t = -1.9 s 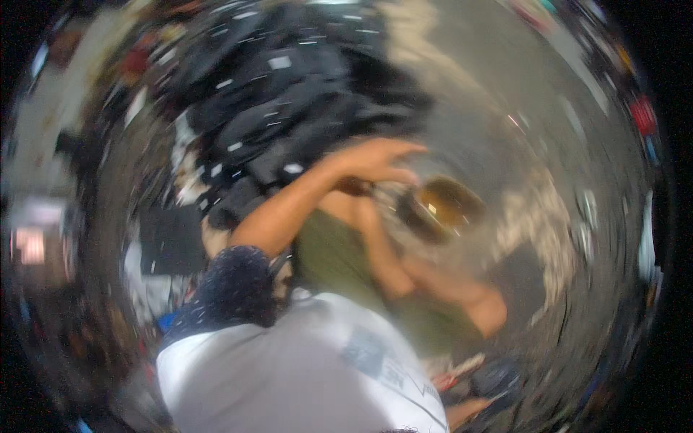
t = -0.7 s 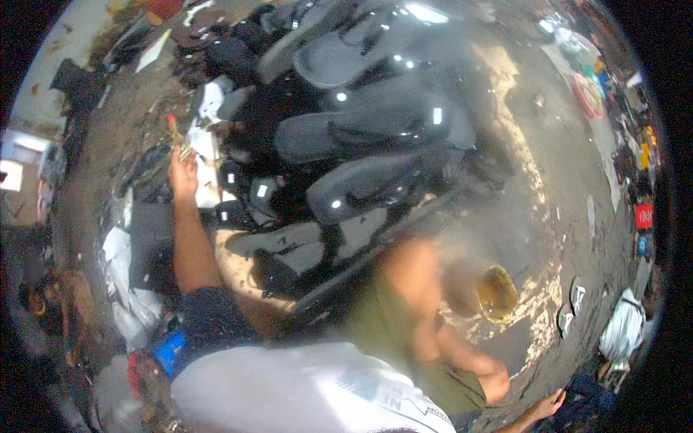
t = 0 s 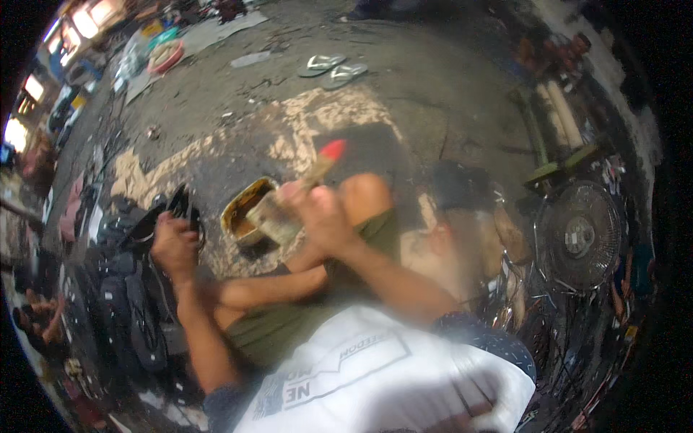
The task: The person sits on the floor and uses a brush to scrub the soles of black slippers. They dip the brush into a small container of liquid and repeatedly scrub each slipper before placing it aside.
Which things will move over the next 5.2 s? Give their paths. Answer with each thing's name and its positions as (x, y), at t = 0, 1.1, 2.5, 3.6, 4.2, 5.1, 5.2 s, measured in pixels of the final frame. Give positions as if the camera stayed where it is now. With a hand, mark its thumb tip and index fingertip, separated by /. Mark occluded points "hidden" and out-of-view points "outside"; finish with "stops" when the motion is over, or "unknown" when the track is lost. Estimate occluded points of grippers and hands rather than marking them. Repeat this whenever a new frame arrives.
paintbrush with red-tipped handle: (298, 189) (337, 152) (249, 165) (255, 133) (237, 194) (301, 128) (341, 120)
black slipper: (165, 216) (180, 222) (181, 212) (213, 236) (155, 171) (211, 138) (209, 118)
left hand: (172, 221)/(183, 224) (213, 259)/(209, 256) (179, 239)/(207, 218) (203, 267)/(236, 229) (164, 213)/(193, 184) (201, 135)/(227, 134) (192, 148)/(176, 145)
right hand: (288, 190)/(285, 206) (329, 144)/(324, 148) (236, 183)/(239, 179) (239, 156)/(246, 152) (231, 226)/(218, 210) (284, 145)/(288, 139) (328, 133)/(331, 129)

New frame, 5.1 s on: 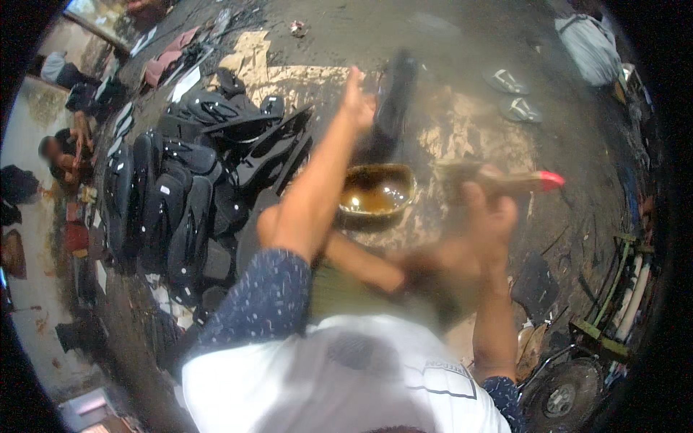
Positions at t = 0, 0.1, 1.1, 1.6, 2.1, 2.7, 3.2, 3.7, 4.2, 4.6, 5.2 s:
paintbrush with red-tipped handle: (493, 180) (522, 195) (487, 173) (601, 129) (391, 185) (379, 230) (412, 226) (359, 179) (564, 259) (534, 229) (475, 160)
black slipper: (392, 106) (397, 73) stops
black slipper: hidden hidden (291, 236) (310, 242) (349, 260) (335, 255) (316, 182) (338, 175) (436, 82) stops
black slipper: hidden hidden (431, 230) (431, 230) (431, 230) (431, 230) (431, 230) (431, 230) (431, 230) (441, 222) (458, 241)
left hand: (360, 73)/(387, 90) (338, 77)/(321, 62) (313, 259)/(278, 221) (289, 225)/(308, 208) (320, 225)/(354, 211) (306, 229)/(337, 210) (302, 189)/(344, 176) (324, 185)/(353, 175) (451, 199)/(434, 175) (442, 230)/(418, 199) (415, 267)/(429, 227)
right hand: (468, 185)/(471, 174) (505, 198)/(506, 190) (483, 183)/(488, 171) (566, 133)/(572, 118) (364, 207)/(368, 188) (362, 245)/(363, 227) (381, 244)/(385, 221) (359, 217)/(354, 193) (547, 250)/(550, 243) (518, 223)/(519, 218) (468, 175)/(473, 160)

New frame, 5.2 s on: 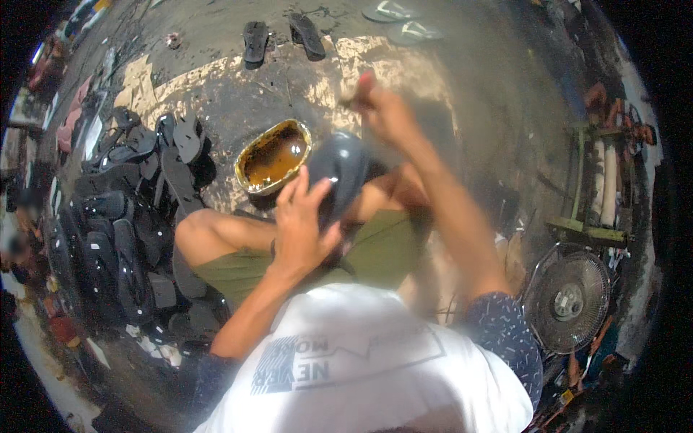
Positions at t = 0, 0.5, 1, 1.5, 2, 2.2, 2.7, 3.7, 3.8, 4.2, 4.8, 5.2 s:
paintbrush with red-tipped handle: (360, 92) (307, 122) (269, 160) (256, 121) (252, 183) (301, 179) (505, 144) (382, 73) (379, 76) (232, 132) (321, 118) (245, 173)
black slipper: (334, 184) (257, 192) (240, 191) (210, 162) (219, 149) (263, 125) (354, 39) stops
black slipper: hidden hidden hidden hidden hidden hidden hidden (176, 229) (162, 211) (232, 234) (251, 233) (183, 194)
left hand: (332, 225)/(322, 180) (231, 211)/(263, 182) (213, 212)/(245, 178) (175, 168)/(210, 127) (186, 150)/(218, 123) (245, 124)/(299, 117) (258, 67)/(231, 66) (206, 243)/(168, 218) (185, 237)/(160, 206) (181, 229)/(205, 190) (218, 245)/(246, 213) (154, 201)/(190, 164)
right hand: (357, 110)/(358, 93) (283, 143)/(286, 128) (263, 165)/(251, 142) (235, 157)/(225, 131) (263, 196)/(241, 179) (291, 201)/(284, 181) (490, 155)/(492, 143) (352, 119)/(355, 108) (347, 88)/(355, 85) (212, 172)/(212, 151) (297, 124)/(297, 118) (227, 204)/(220, 186)

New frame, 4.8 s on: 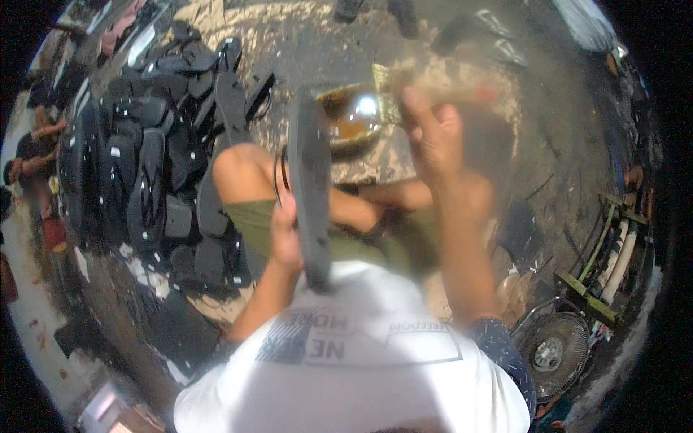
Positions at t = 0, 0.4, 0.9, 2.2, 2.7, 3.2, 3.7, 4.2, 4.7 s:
paintbrush with red-tipped handle: (428, 95) (342, 120) (306, 89) (482, 122) (349, 108) (449, 71) (340, 84) (348, 104) (446, 69)
black slipper: (311, 186) (261, 119) (289, 123) (393, 25) stops
black slipper: hidden hidden hidden (97, 136) (211, 165) (248, 162) (300, 174) (296, 207) (270, 134)
left hand: (269, 189)/(306, 163) (214, 119)/(273, 90) (246, 104)/(293, 85) (115, 132)/(102, 130) (190, 182)/(186, 162) (221, 158)/(239, 139) (237, 157)/(286, 124) (246, 205)/(296, 187) (231, 123)/(274, 107)
right hand: (405, 91)/(400, 85) (308, 146)/(307, 124) (288, 117)/(278, 97) (472, 121)/(464, 118) (349, 116)/(357, 105) (423, 69)/(415, 73) (306, 137)/(302, 107) (348, 117)/(350, 106) (414, 94)/(417, 94)

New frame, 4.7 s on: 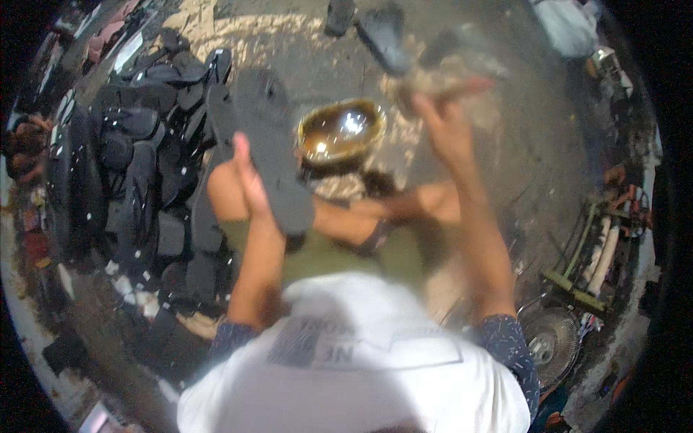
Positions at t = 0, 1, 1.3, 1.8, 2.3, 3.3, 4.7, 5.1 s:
paintbrush with red-tipped handle: (442, 89) (482, 195) (512, 186) (426, 107) (388, 96) (352, 159) (357, 126) (336, 137)
black slipper: (273, 149) (363, 112) (376, 82) (393, 47) (406, 20) stops
black slipper: hidden hidden hidden hidden (242, 192) (325, 198) (320, 145) (336, 151)
left hand: (233, 136)/(276, 121) (358, 73)/(386, 87) (376, 25)/(377, 33) (59, 169)/(49, 169) (241, 203)/(219, 176) (239, 173)/(284, 142) (258, 130)/(306, 113) (276, 121)/(319, 115)
right hand: (411, 113)/(412, 112) (433, 208)/(430, 191) (488, 186)/(483, 181) (399, 118)/(399, 118) (375, 116)/(375, 104) (321, 186)/(322, 161) (334, 162)/(333, 138) (330, 165)/(323, 147)

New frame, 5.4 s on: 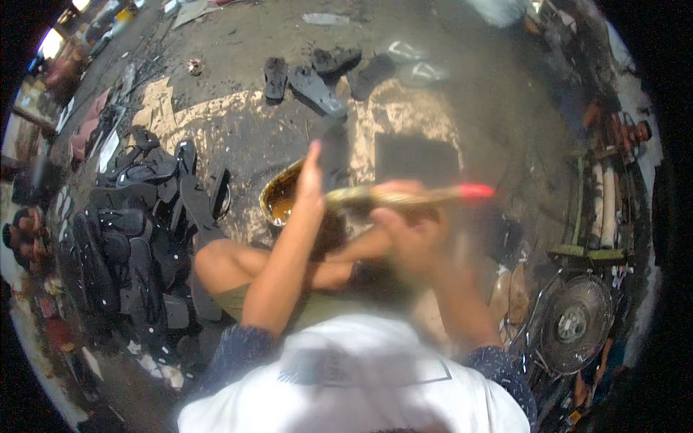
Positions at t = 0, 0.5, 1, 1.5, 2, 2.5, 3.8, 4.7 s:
paintbrush with red-tipped handle: (406, 198) (428, 162) (298, 187) (397, 128) (264, 207) (260, 191) (287, 245) (426, 176)
black slipper: (331, 157) (370, 100) stops
black slipper: hidden (136, 305) (146, 294) (216, 271) (244, 272) (249, 277) (233, 200) (343, 92)
left hand: (315, 136)/(342, 138) (161, 223)/(153, 225) (138, 330)/(136, 325) (233, 288)/(210, 268) (204, 262)/(227, 235) (209, 265)/(239, 231) (213, 200)/(255, 183) (191, 193)/(172, 201)
right hand: (370, 222)/(372, 200) (414, 174)/(415, 163) (309, 192)/(305, 181) (384, 141)/(387, 131) (247, 232)/(242, 216) (250, 213)/(247, 196) (271, 248)/(258, 232) (403, 180)/(406, 175)

